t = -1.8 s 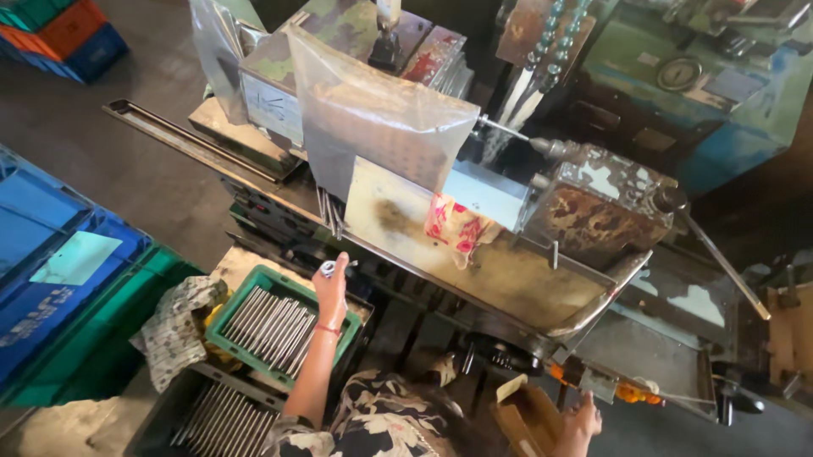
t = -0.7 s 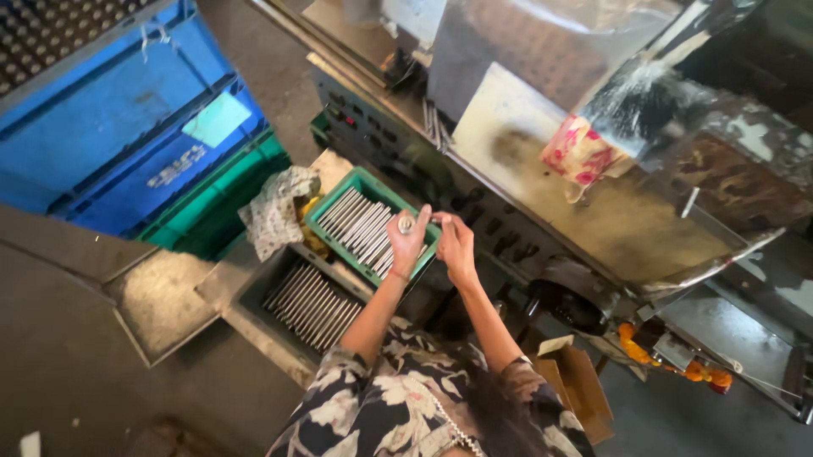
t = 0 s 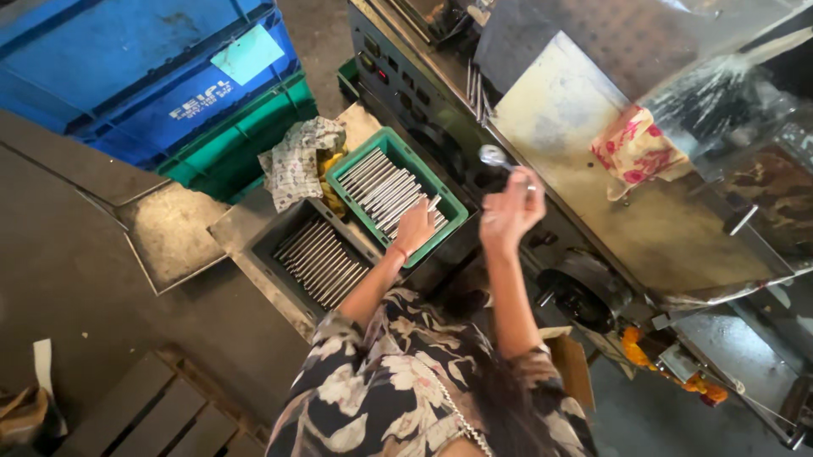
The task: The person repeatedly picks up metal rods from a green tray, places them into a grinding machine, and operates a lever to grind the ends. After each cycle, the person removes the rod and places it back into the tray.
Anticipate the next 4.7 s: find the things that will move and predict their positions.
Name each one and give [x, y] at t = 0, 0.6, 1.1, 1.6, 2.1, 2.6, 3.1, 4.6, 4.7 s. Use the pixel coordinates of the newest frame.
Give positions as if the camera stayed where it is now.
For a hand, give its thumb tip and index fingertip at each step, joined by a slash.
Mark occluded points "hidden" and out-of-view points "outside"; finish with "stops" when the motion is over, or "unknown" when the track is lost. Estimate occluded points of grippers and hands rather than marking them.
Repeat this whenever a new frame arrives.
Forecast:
metal ring clamp with screw: [499, 159] [553, 281] [550, 321] [538, 302] [527, 297] [509, 287] [514, 280] [574, 372] [576, 371]
shiny steel rod: hidden hidden hidden hidden hidden [346, 287] [354, 277] [537, 384] [539, 384]
left hand: [438, 205]/[433, 199] [406, 225]/[378, 195] [417, 195]/[407, 194] [410, 209]/[413, 204] [376, 221]/[376, 211] [366, 287]/[368, 286] [379, 264]/[383, 249] [590, 393]/[581, 386] [593, 394]/[585, 383]
right hand: [518, 177]/[517, 174] [568, 299]/[568, 296] [561, 341]/[563, 337] [550, 319]/[551, 314] [541, 315]/[541, 310] [524, 303]/[523, 297] [529, 295]/[528, 287] [578, 396]/[593, 403] [576, 395]/[594, 399]

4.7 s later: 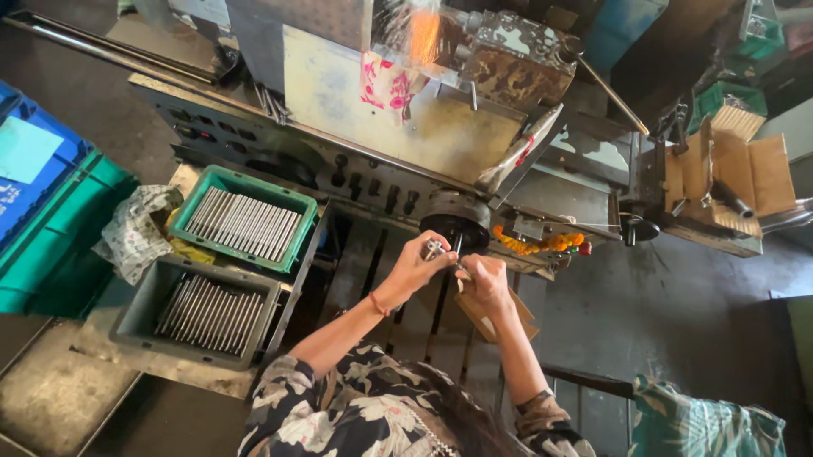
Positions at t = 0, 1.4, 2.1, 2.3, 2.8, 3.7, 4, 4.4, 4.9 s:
long metal tailstock lever: [614, 96] [614, 96] [614, 114] [614, 116] [614, 117] [612, 122] [617, 114] stops
metal ring clamp with screw: [440, 251] [409, 146] [420, 26] hidden hidden [411, 22] [418, 11] [417, 14] [402, 21]
shiny steel rod: [417, 274] [388, 168] [428, 58] [425, 58] [424, 60] [428, 53] [437, 42] [440, 34] [424, 34]
left hand: [452, 256]/[446, 253] [423, 145]/[419, 146] [432, 16]/[424, 20] [429, 17]/[423, 20] [426, 18]/[425, 22] [431, 21]/[425, 19] [443, 8]/[433, 7] [443, 16]/[426, 12] [427, 18]/[406, 15]
right hand: [456, 272]/[463, 265] [421, 180]/[424, 196] [646, 125]/[647, 149] [650, 131]/[646, 155] [656, 137]/[650, 160] [653, 143]/[647, 164] [664, 131]/[657, 150] stops

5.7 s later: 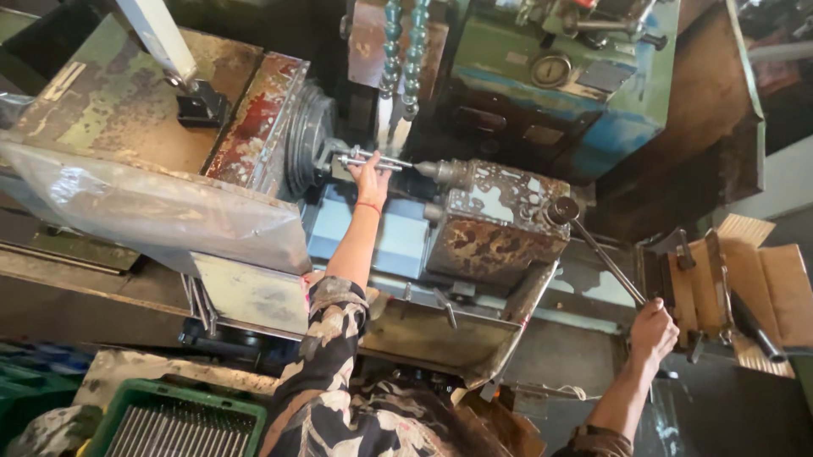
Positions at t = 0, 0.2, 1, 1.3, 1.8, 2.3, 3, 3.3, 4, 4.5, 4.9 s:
metal ring clamp with screw: [357, 155] [356, 153] [336, 154] hidden hidden hidden hidden hidden hidden hidden hidden
metal ring clamp with screw: [352, 160] [351, 159] [291, 279] [247, 353] [195, 415] [162, 447] [173, 405] [233, 375] [332, 413] [288, 440] [253, 441]
shiny steel rod: [373, 164] [373, 163] [290, 287] [242, 362] [181, 428] [152, 456] [195, 417] [214, 432] hidden hidden hidden
left hand: [379, 145]/[355, 137] [377, 144]/[354, 142] [315, 274]/[306, 292] [262, 350]/[240, 351] [199, 398]/[200, 426] [168, 418]/[172, 451] [207, 412]/[214, 415] [222, 421]/[212, 411] outside outside outside/[249, 433]
right hand: [657, 293]/[650, 303] [646, 305]/[659, 301] [533, 391]/[521, 384] [383, 351]/[381, 347] [237, 383]/[240, 399] [189, 427]/[190, 422] [200, 399]/[201, 394] [261, 379]/[264, 371] [347, 420]/[350, 411] [309, 441]/[308, 430] [283, 442]/[281, 429]

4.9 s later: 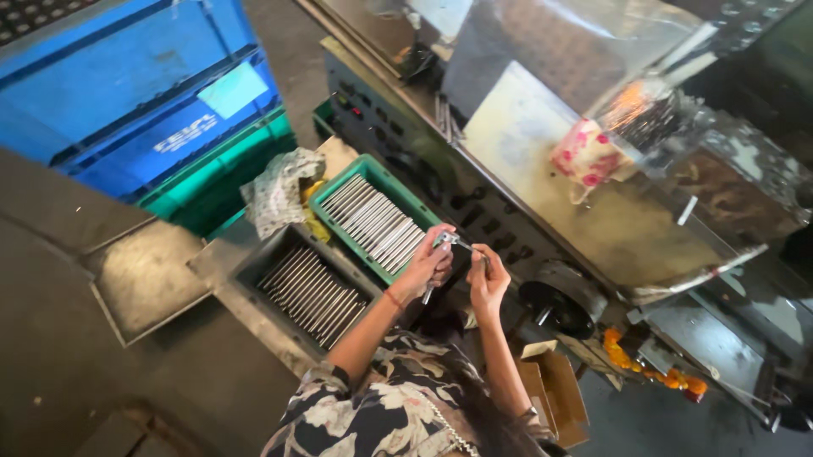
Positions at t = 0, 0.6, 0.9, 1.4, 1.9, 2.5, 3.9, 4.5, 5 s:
metal ring clamp with screw: [453, 240] [462, 237] [471, 247] [489, 260] [504, 265] [484, 271] [560, 186] hidden hidden
shiny steel rod: [434, 270] [448, 242] [450, 262] [460, 279] [466, 291] [448, 295] [528, 211] [647, 123] [633, 124]
left hand: [448, 246]/[453, 233] [476, 245]/[468, 237] [485, 255]/[478, 250] [500, 268]/[494, 263] [512, 267]/[505, 265] [474, 259]/[465, 265] [569, 199]/[567, 195] [670, 79]/[662, 84] [657, 80]/[650, 85]
right hand: [475, 253]/[473, 246] [491, 254]/[481, 262] [489, 267]/[497, 261] [503, 292]/[503, 286] [512, 295]/[502, 302] [487, 289]/[504, 303] [682, 257]/[676, 276] outside outside

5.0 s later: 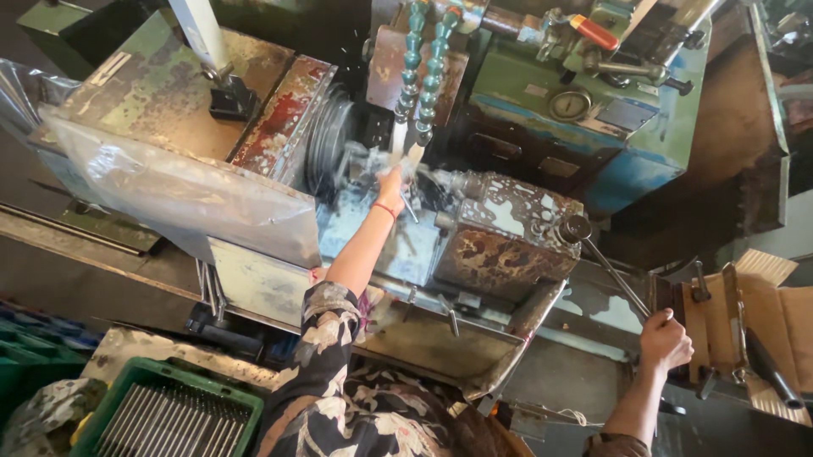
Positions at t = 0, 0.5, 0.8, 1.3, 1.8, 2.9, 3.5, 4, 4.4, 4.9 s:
long metal tailstock lever: [622, 282] [623, 282] [623, 283] [621, 284] [624, 281] [620, 283] [624, 292] [620, 300] stops
metal ring clamp with screw: hidden hidden [379, 159] [381, 159] [396, 152] [372, 161] [370, 163] [380, 136] [346, 234] [247, 358]
metal ring clamp with screw: hidden hidden hidden [394, 169] [395, 144] [374, 153] [375, 157] [369, 160] [363, 164] hidden
shiny steel rod: hidden hidden [398, 166] [398, 177] [414, 167] [392, 169] [391, 169] [399, 166] [341, 250] [241, 365]
shiny steel rod: [404, 201] [402, 202] [401, 202] [406, 198] [424, 166] [399, 164] stops
left hand: [402, 155]/[401, 159] [404, 157]/[401, 161] [404, 160]/[397, 158] [409, 160]/[400, 155] [427, 155]/[410, 142] [399, 152]/[376, 144] [399, 151]/[375, 145] [404, 142]/[395, 150] [365, 245]/[350, 264] [258, 351]/[251, 358]
right hand: [670, 301]/[661, 323] [672, 303]/[662, 323] [672, 303]/[663, 323] [669, 304]/[661, 327] [677, 298]/[667, 320] [662, 310]/[656, 325] [661, 325]/[659, 338] [556, 428]/[553, 435] [523, 431]/[530, 422] [321, 368]/[316, 377]

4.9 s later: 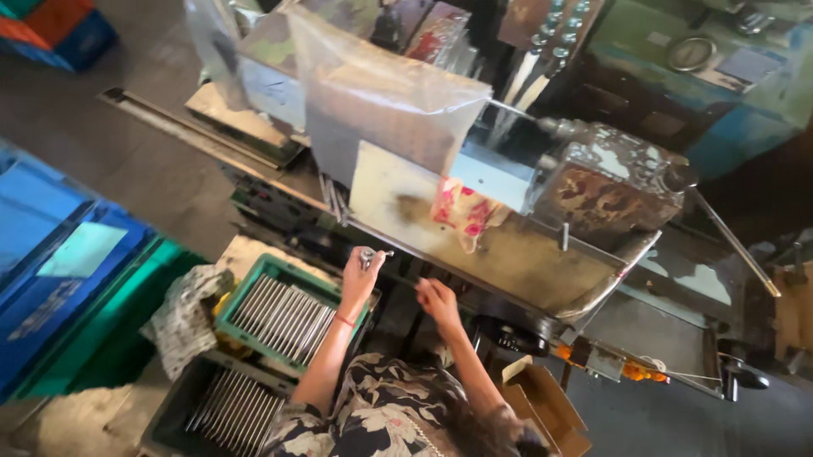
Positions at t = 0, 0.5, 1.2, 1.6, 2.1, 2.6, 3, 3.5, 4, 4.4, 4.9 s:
metal ring clamp with screw: [371, 256] [332, 290] [296, 312] [320, 278] [400, 304] [421, 332] [384, 346] [383, 328] [395, 352] [394, 342] [401, 350]
shiny steel rod: [366, 261] [321, 295] [287, 317] [319, 302] hidden hidden hidden hidden hidden hidden hidden
shiny steel rod: hidden hidden hidden hidden hidden [268, 413] [286, 398] [366, 364] [373, 368] [364, 378] [380, 367]
left hand: [381, 252]/[373, 258] [339, 279]/[330, 301] [306, 292]/[299, 317] [327, 304]/[326, 311] [285, 337]/[289, 328] [282, 405]/[274, 395] [300, 373]/[303, 364] [376, 341]/[375, 320] [394, 373]/[389, 354] [403, 350]/[398, 346] [415, 366]/[404, 355]
right hand: [425, 280]/[419, 289] [363, 280]/[358, 295] [322, 300]/[318, 300] [340, 276]/[340, 275] [424, 312]/[421, 307] [443, 340]/[438, 336] [404, 352]/[403, 344] [402, 342]/[400, 334] [423, 337]/[414, 361] [409, 360]/[420, 351] [424, 371]/[429, 357]

